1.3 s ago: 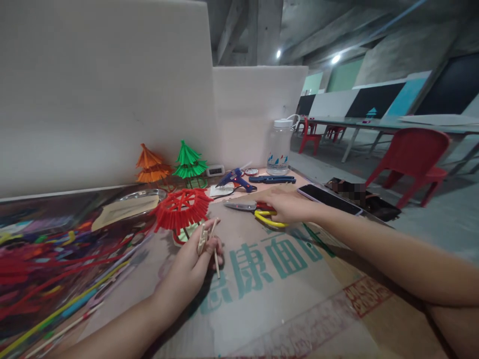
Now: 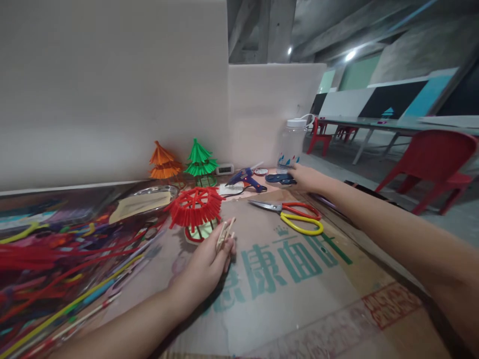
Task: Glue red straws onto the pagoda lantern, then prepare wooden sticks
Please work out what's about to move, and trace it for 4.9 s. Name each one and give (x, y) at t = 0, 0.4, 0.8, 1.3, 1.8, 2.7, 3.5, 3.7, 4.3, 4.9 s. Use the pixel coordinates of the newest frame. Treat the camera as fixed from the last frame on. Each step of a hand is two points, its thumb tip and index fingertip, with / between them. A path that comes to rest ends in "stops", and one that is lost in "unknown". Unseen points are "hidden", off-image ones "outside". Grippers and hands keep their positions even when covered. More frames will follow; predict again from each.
scissors with red and yellow handles: (290, 214) (290, 214) (280, 213) (302, 208) (279, 191) (284, 194) stops
blue pipe cutter: (281, 178) (278, 200) (271, 241) stops
bunch of short wooden sticks: (223, 235) (222, 237) (224, 237) (230, 242) (227, 241) (215, 236) (225, 244) (231, 237) (229, 242) (225, 245)
left hand: (233, 237)/(235, 221) (235, 236)/(237, 220) (236, 237)/(237, 223) (237, 242)/(242, 227) (237, 242)/(243, 228) (231, 229)/(230, 227) (233, 239)/(242, 231) (234, 246)/(235, 228) (220, 245)/(221, 245) (222, 244)/(224, 246)

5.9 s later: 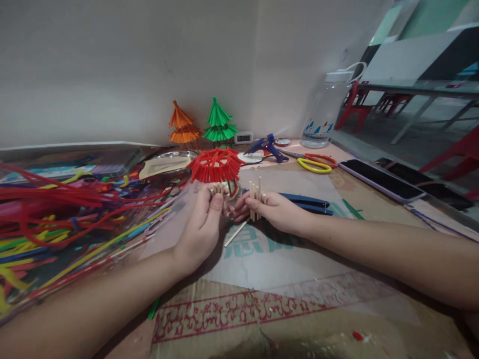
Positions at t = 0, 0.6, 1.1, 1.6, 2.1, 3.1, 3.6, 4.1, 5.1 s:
bunch of short wooden sticks: (237, 196) (240, 211) (239, 209) (240, 203) (239, 204) (238, 203) (239, 202) (237, 205) (236, 206)
left hand: (225, 191)/(228, 201) (255, 210)/(251, 218) (259, 215)/(250, 206) (235, 194)/(246, 187) (235, 202)/(248, 190) (237, 193)/(251, 191) (240, 193)/(251, 192) (253, 205)/(252, 193) (249, 199)/(244, 214)
right hand: (238, 200)/(237, 211) (238, 225)/(239, 241) (238, 220)/(237, 230) (240, 212)/(241, 221) (238, 213)/(238, 221) (238, 208)/(240, 214) (239, 209)/(241, 223) (240, 212)/(243, 223) (235, 218)/(237, 234)

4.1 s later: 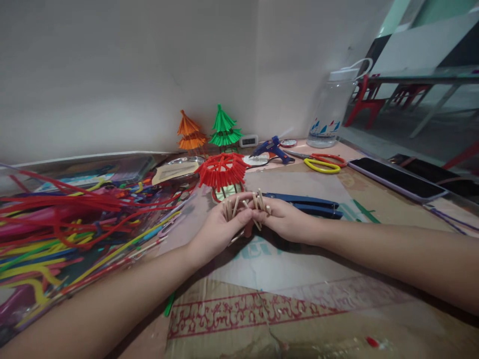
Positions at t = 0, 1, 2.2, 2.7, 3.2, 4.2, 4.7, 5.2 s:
bunch of short wooden sticks: (243, 207) (242, 209) (246, 211) (211, 186) (244, 217) (249, 223) (251, 227) (252, 226)
single wooden stick: (237, 238) hidden hidden (235, 233) (304, 134) (289, 149) (301, 148) (309, 147)
left hand: (258, 207)/(258, 196) (254, 202)/(250, 216) (258, 214)/(255, 221) (231, 180)/(224, 191) (252, 208)/(245, 220) (254, 216)/(250, 225) (257, 217)/(253, 230) (257, 217)/(254, 231)
right hand: (246, 214)/(250, 226) (241, 220)/(244, 236) (248, 218)/(237, 198) (245, 231)/(241, 224) (308, 154)/(306, 145) (293, 158)/(291, 163) (303, 154)/(306, 149) (313, 153)/(316, 148)

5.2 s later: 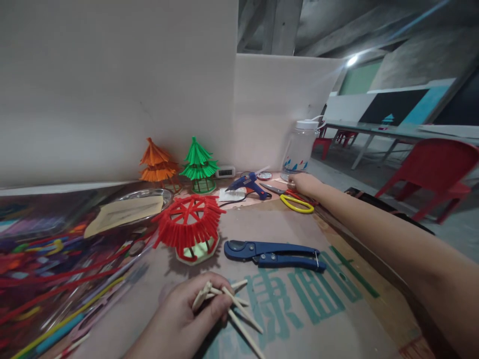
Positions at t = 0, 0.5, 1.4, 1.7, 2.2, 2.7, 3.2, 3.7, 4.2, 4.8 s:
blue pipe cutter: (274, 255) (274, 255) (274, 255) (274, 255) (274, 255) (274, 255) (274, 255) (274, 255) (247, 250) (265, 216)
bunch of short wooden sticks: (226, 302) (223, 303) (213, 294) (215, 296) (215, 298) (209, 273) (225, 278) (226, 277) (196, 270) (267, 212)
left hand: (233, 290)/(229, 306) (226, 294)/(225, 300) (231, 304)/(225, 312) (232, 304)/(225, 318) (233, 304)/(214, 331) (210, 267)/(203, 267) (233, 294)/(221, 290) (233, 300)/(229, 301) (205, 283)/(194, 301) unknown
right hand: (287, 187)/(289, 182) (260, 227)/(256, 229) (214, 322)/(212, 326) (216, 321)/(217, 326) (215, 329)/(220, 344) (228, 277)/(219, 278) (228, 280)/(218, 275) (232, 271)/(223, 280) (248, 259)/(253, 244) (265, 219)/(269, 210)

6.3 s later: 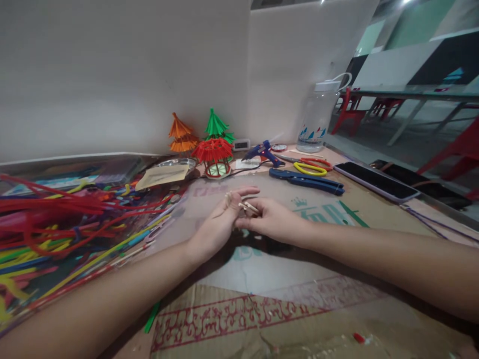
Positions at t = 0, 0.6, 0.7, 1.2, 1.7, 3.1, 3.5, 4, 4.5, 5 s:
bunch of short wooden sticks: (242, 205) (269, 235) (272, 232) (260, 194) (248, 200) (251, 199) (248, 204) (249, 201) (247, 202) (252, 204)
translucent plastic sheet: (263, 247) (268, 260) (266, 263) (263, 258) (262, 266) stops
left hand: (241, 189)/(257, 194) (274, 219)/(290, 218) (281, 220)/(294, 217) (247, 191)/(249, 195) (247, 201)/(247, 210) (244, 205)/(245, 213) (244, 204)/(242, 216) (245, 204)/(251, 207) (247, 207)/(253, 205) (246, 207)/(254, 202)
right hand: (234, 225)/(242, 227) (262, 253)/(258, 252) (266, 251)/(266, 250) (246, 209)/(255, 212) (238, 214)/(252, 219) (245, 204)/(247, 209) (246, 208)/(252, 221) (242, 208)/(240, 217) (248, 209)/(242, 215) (244, 213)/(248, 223)

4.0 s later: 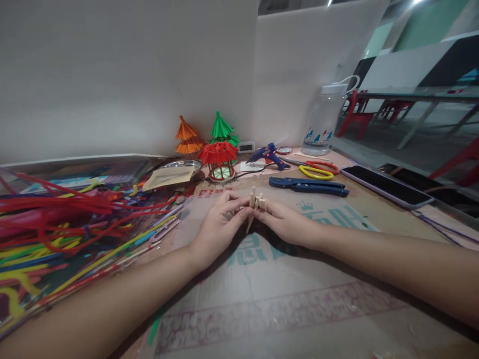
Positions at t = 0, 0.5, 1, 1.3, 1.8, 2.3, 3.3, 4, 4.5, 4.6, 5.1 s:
bunch of short wooden sticks: (255, 204) (254, 205) (259, 207) (268, 197) (266, 200) (265, 201) (268, 193) (273, 200) stops
yellow sandpaper sheet: (168, 177) (168, 177) (168, 177) (168, 177) (169, 172) (223, 211) (233, 236) (248, 249) stops
single wooden stick: hidden hidden hidden hidden hidden hidden hidden (291, 219) (280, 221) (276, 215) (281, 203)
left hand: (251, 208)/(256, 210) (252, 210)/(258, 208) (252, 211)/(259, 205) (211, 190)/(209, 190) (158, 179)/(169, 175) (207, 217)/(209, 219) (224, 242)/(223, 215) (241, 276)/(260, 256) (249, 251)/(252, 245) (254, 247)/(256, 237) (256, 240)/(259, 233)
right hand: (247, 211)/(245, 220) (253, 213)/(247, 218) (249, 216)/(253, 226) (264, 204)/(261, 210) (269, 203)/(263, 207) (267, 204)/(263, 208) (271, 195)/(263, 198) (277, 193)/(273, 190) (287, 218)/(290, 220) (283, 220)/(284, 220) (271, 211)/(269, 223)

